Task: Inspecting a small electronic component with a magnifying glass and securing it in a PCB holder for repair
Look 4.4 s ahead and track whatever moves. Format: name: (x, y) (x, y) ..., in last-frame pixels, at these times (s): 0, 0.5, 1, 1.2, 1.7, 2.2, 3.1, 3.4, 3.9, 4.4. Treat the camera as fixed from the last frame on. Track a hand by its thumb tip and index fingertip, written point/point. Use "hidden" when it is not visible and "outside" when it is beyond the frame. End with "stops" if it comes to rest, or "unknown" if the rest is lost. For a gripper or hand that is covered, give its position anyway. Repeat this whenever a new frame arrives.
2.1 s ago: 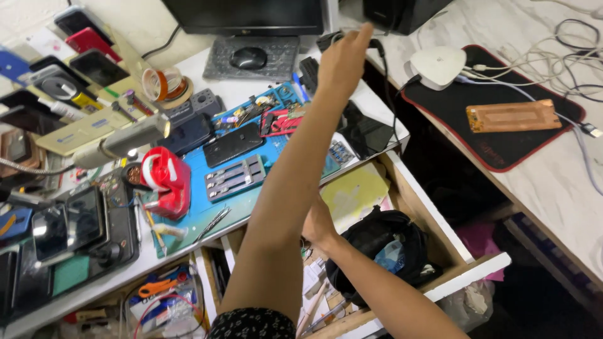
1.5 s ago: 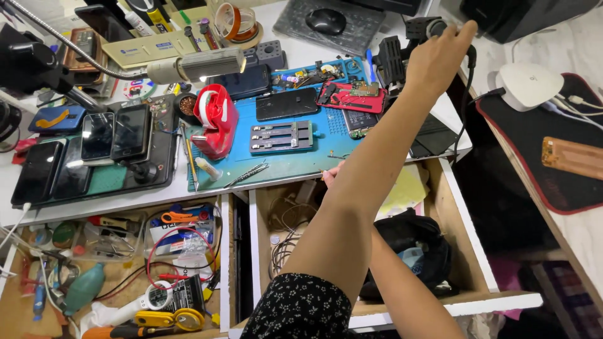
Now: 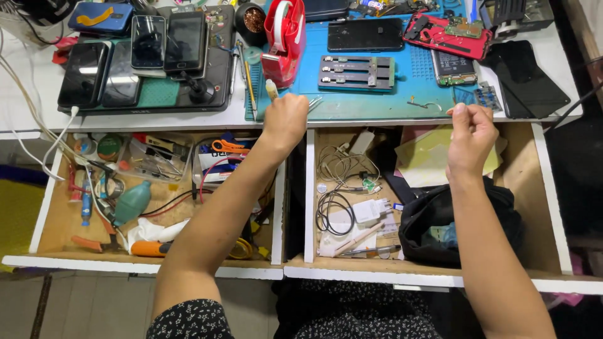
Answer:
grey PCB holder: (356, 73) (356, 73) (356, 73) (356, 73) (356, 73) (364, 75) (373, 93) (367, 92) stops
metal tweezers: (311, 105) (296, 108) stops
small gold electronic component: hidden hidden hidden hidden hidden hidden (441, 134) (403, 123) (396, 130) (387, 125)
left hand: (295, 112)/(298, 116) (373, 111)/(377, 115) (415, 100)/(412, 99) (421, 97)/(425, 95) (362, 81)/(382, 63) (343, 93)/(356, 62) (370, 90)/(373, 65) (401, 119)/(402, 120) (394, 134)/(390, 136) (383, 132)/(376, 134)
right hand: (460, 104)/(451, 111) (484, 103)/(472, 112) (497, 106)/(484, 113) (495, 105)/(482, 114) (495, 105)/(483, 113) (486, 104)/(473, 112) (423, 119)/(420, 124) (401, 130)/(403, 130) (396, 135)/(397, 136) (399, 133)/(392, 125)

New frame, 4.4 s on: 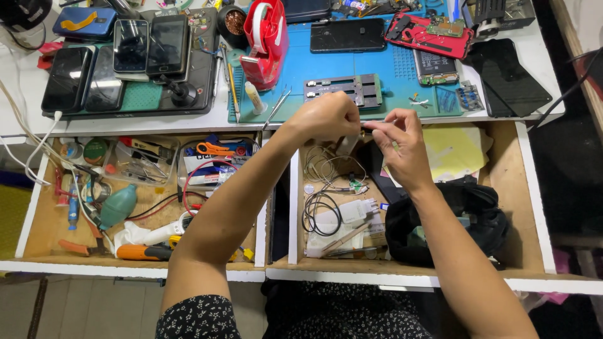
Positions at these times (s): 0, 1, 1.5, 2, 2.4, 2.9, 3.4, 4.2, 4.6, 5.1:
small gold electronic component: (363, 124) hidden hidden hidden hidden hidden hidden (341, 97) stops
left hand: (359, 131)/(353, 133) (337, 94)/(332, 89) (336, 91)/(337, 85) (339, 91)/(337, 85) (339, 92)/(335, 87) (340, 92)/(340, 78) (326, 75)/(331, 73) (344, 173)/(348, 167) (340, 179)/(341, 172) (336, 177)/(335, 172)
right hand: (374, 131)/(367, 124) (380, 128)/(378, 115) (350, 109)/(349, 92) (346, 114)/(349, 104) (344, 116)/(346, 96) (342, 117)/(344, 95) (342, 115)/(345, 96) (349, 115)/(344, 96) stops

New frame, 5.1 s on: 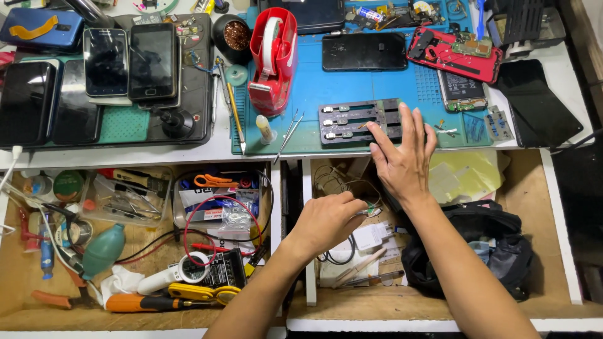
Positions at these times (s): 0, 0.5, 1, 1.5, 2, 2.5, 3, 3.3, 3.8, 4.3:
left hand: (362, 218)/(360, 211) (360, 203)/(366, 198) (249, 75)/(248, 86) (263, 74)/(258, 74) (252, 80)/(251, 85) (257, 88)/(256, 93) (259, 89)/(257, 94) (258, 85)/(256, 91) (259, 90)/(255, 95) (255, 97)/(249, 103)

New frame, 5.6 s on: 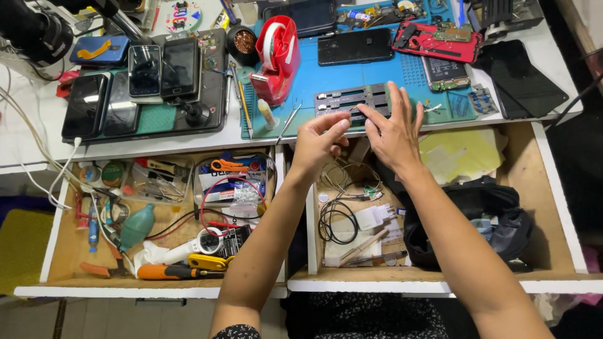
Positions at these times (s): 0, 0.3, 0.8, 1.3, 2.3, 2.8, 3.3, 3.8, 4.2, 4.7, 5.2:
left hand: (348, 123)/(348, 116) (341, 118)/(342, 109) (347, 113)/(338, 94) (350, 109)/(342, 95) (359, 110)/(345, 92) (358, 112)/(344, 91) (346, 108)/(346, 90) (349, 105)/(345, 85) (349, 104)/(346, 85) (363, 107)/(334, 94) (353, 87)/(344, 93)
right hand: (369, 121)/(359, 109) (369, 122)/(360, 109) (370, 125)/(359, 109) (370, 125)/(359, 109) (368, 123)/(360, 109) (370, 124)/(360, 110) (373, 127)/(361, 106) (374, 133)/(363, 107) (383, 129)/(373, 104) (381, 131)/(364, 105) (383, 130)/(364, 106)

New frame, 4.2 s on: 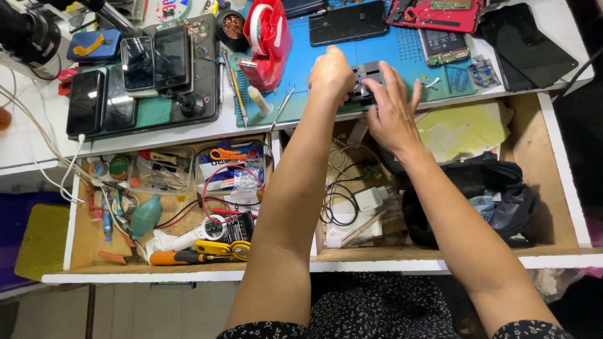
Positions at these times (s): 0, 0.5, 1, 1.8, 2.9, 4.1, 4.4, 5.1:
left hand: (341, 85)/(337, 65) (356, 87)/(327, 75) (342, 68)/(333, 74) (358, 109)/(352, 88) (357, 105)/(350, 87) (390, 192)/(387, 191) (390, 194)/(388, 195) (382, 192)/(379, 195)
right hand: (377, 109)/(365, 84) (375, 111)/(356, 85) (377, 111)/(356, 86) (379, 108)/(356, 86) (364, 84)/(360, 86) (353, 92)/(357, 88) (353, 92)/(359, 85) (359, 103)/(351, 93)

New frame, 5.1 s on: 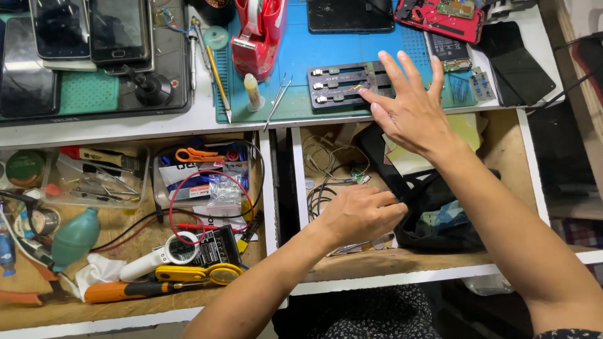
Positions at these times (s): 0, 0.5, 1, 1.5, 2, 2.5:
left hand: (402, 208)/(398, 211) (399, 206)/(394, 212) (400, 207)/(391, 214) (397, 204)/(389, 212) (393, 204)/(385, 213) (391, 203)/(381, 212)
right hand: (374, 108)/(362, 94) (372, 100)/(359, 88) (374, 88)/(363, 79) (368, 86)/(363, 82) (360, 91)/(364, 89) (360, 93)/(363, 91)

